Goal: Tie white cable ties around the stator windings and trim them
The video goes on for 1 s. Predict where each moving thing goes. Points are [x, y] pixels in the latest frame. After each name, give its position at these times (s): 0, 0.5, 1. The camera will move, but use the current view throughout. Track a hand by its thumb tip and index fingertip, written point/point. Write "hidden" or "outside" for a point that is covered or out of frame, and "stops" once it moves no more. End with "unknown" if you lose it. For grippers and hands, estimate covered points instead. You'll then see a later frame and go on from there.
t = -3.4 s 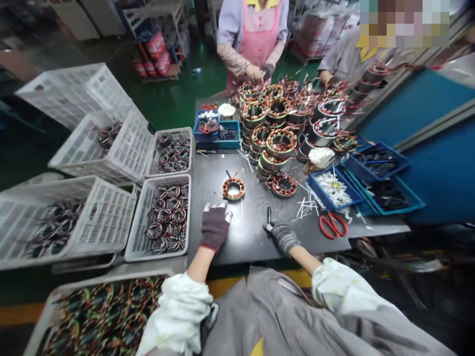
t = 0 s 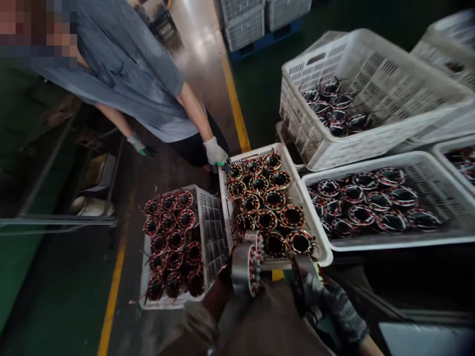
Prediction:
copper-wound stator: hidden [235, 180] [230, 167]
copper-wound stator: hidden [240, 204] [235, 184]
copper-wound stator: hidden [293, 225] [279, 187]

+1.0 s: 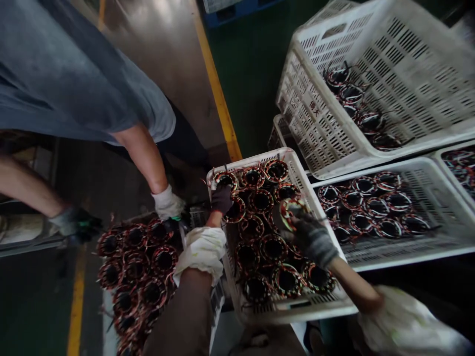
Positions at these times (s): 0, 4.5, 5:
left hand: [231, 200]/[232, 193] outside unknown
right hand: [285, 233]/[286, 227] outside unknown

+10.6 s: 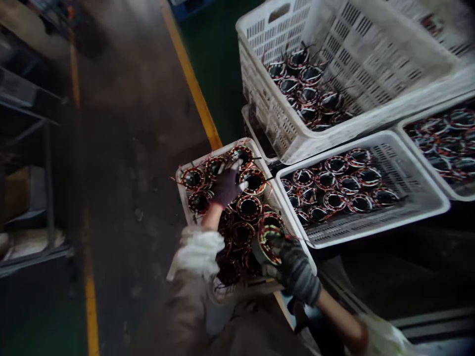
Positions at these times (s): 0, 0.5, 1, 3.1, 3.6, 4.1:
copper-wound stator: [271, 243] [227, 193] hidden [230, 189] [230, 189] hidden
copper-wound stator: hidden hidden hidden [255, 295] [222, 221] hidden
copper-wound stator: hidden hidden hidden [323, 308] [250, 211] hidden
left hand: [241, 184]/[235, 172] [211, 249]/[211, 241] [391, 308]/[368, 292] [245, 297]/[252, 280] [232, 231]/[229, 222] [263, 254]/[253, 238]
right hand: [258, 260]/[263, 250] [220, 218]/[220, 206] outside [350, 334]/[328, 304] [240, 226]/[242, 217] [418, 321]/[408, 306]

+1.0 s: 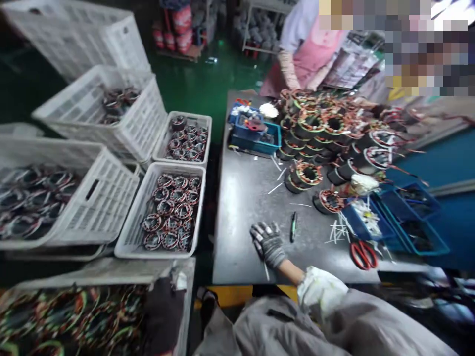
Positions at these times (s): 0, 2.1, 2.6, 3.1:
copper-wound stator: hidden [170, 331] [92, 350] hidden
left hand: [177, 278]/[174, 282] outside outside outside
right hand: [253, 240]/[248, 232] [178, 325]/[175, 319] outside [208, 253]/[206, 249]

